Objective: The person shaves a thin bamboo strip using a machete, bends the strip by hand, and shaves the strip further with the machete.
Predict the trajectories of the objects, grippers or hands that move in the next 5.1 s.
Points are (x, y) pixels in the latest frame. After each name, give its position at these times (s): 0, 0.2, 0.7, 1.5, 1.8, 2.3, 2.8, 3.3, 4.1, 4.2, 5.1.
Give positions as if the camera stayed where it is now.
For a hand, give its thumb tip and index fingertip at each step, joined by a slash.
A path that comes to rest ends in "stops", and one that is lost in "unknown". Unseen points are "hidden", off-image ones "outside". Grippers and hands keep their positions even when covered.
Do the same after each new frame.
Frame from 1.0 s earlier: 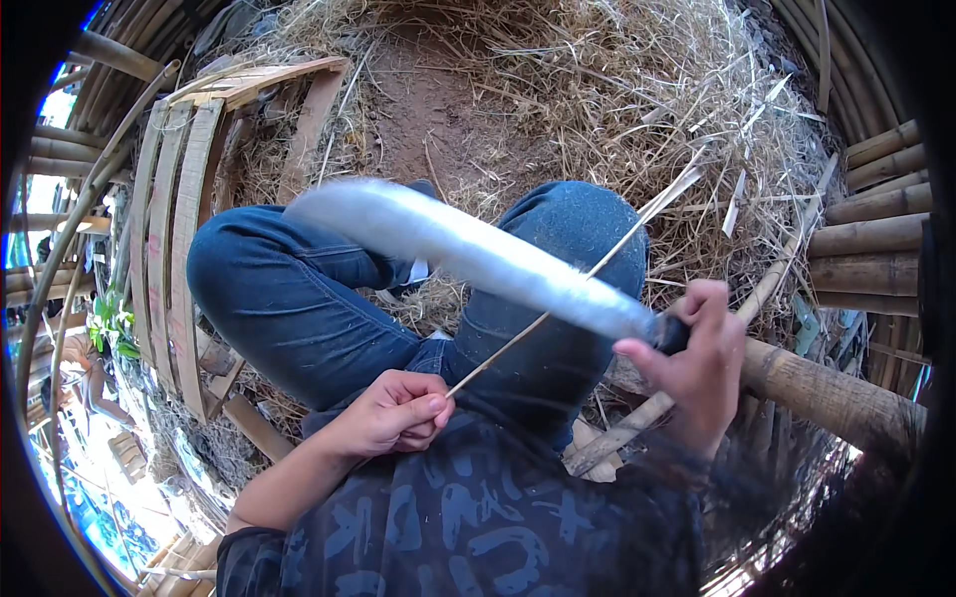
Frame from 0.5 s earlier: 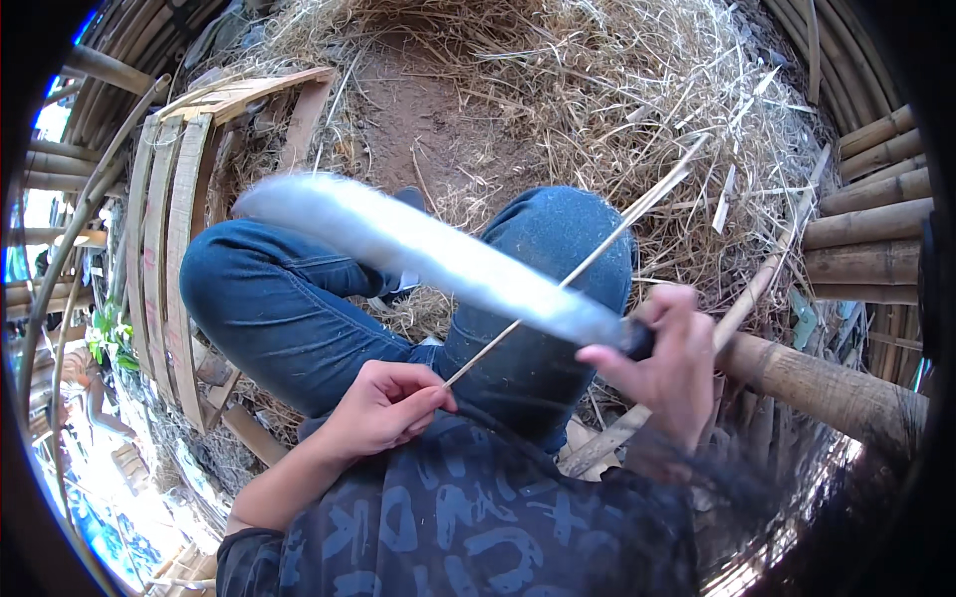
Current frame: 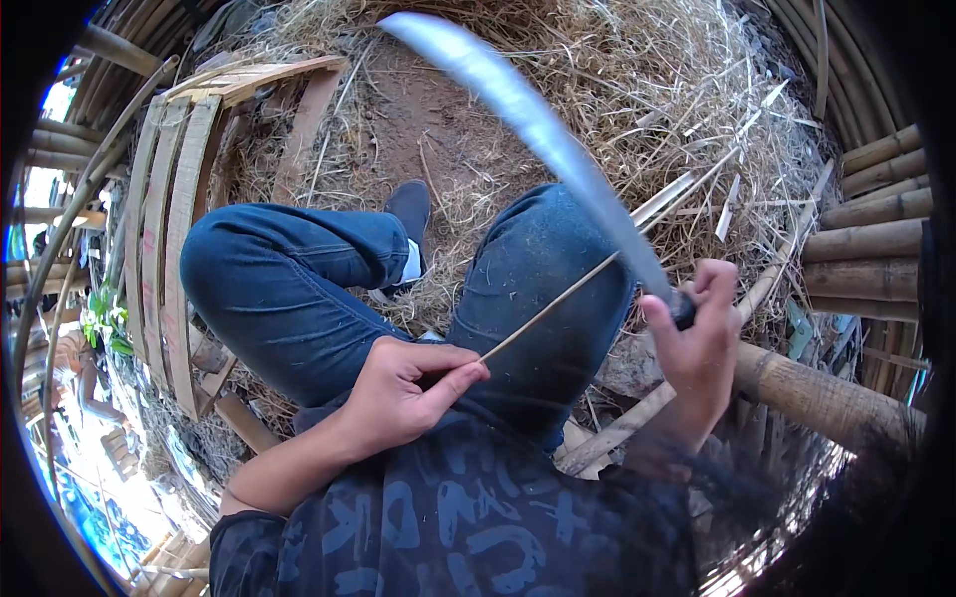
machete with black handle: (556, 146) (470, 222) (467, 221) (743, 103) (747, 126) (709, 121) (701, 132) (702, 141) (667, 143) (687, 181) (826, 205)
thin bamboo strip: (583, 282) (595, 272) (603, 267) (565, 357) (477, 409) (489, 400) (489, 394) (486, 399) (465, 387) (469, 385) (451, 330)
black phone: hidden hidden hidden hidden hidden (304, 371) (303, 374) (303, 377) (302, 405) hidden hidden
left hand: (476, 367)/(482, 366) (486, 365)/(490, 360) (486, 358)/(488, 349) (532, 385)/(532, 366) (310, 303)/(309, 299) (322, 378)/(295, 381) (324, 381)/(295, 380) (324, 382)/(293, 378) (309, 363)/(296, 355) (295, 338)/(282, 319) (390, 368)/(388, 365)
right hand: (627, 300)/(690, 287) (593, 337)/(661, 305) (590, 334)/(667, 294) (655, 280)/(668, 260) (671, 277)/(681, 269) (672, 272)/(680, 273) (665, 275)/(676, 276) (667, 280)/(676, 280) (643, 297)/(657, 303) (629, 296)/(644, 303) (776, 246)/(764, 232)

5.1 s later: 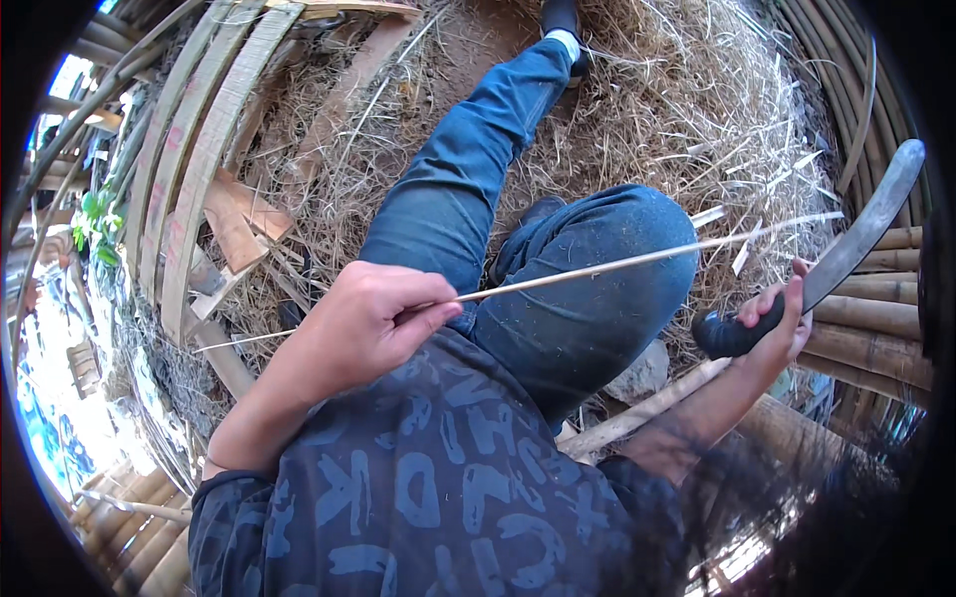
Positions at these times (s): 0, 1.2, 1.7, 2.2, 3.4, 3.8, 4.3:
machete with black handle: (844, 257) (513, 201) (524, 190) (620, 137) (737, 156) (542, 175) (553, 154)
thin bamboo strip: (530, 284) (640, 257) (632, 254) (617, 260) (555, 279) (646, 229) (654, 234)
left hand: (456, 311)/(453, 308) (539, 305)/(544, 301) (531, 306)/(533, 304) (514, 311)/(524, 296) (397, 346)/(406, 337) (550, 294)/(552, 303) (543, 294)/(528, 309)
right hand: (801, 279)/(790, 267) (607, 303)/(672, 278) (600, 303)/(669, 282) (661, 264)/(712, 265) (737, 248)/(751, 268) (614, 298)/(667, 271) (630, 273)/(688, 261)

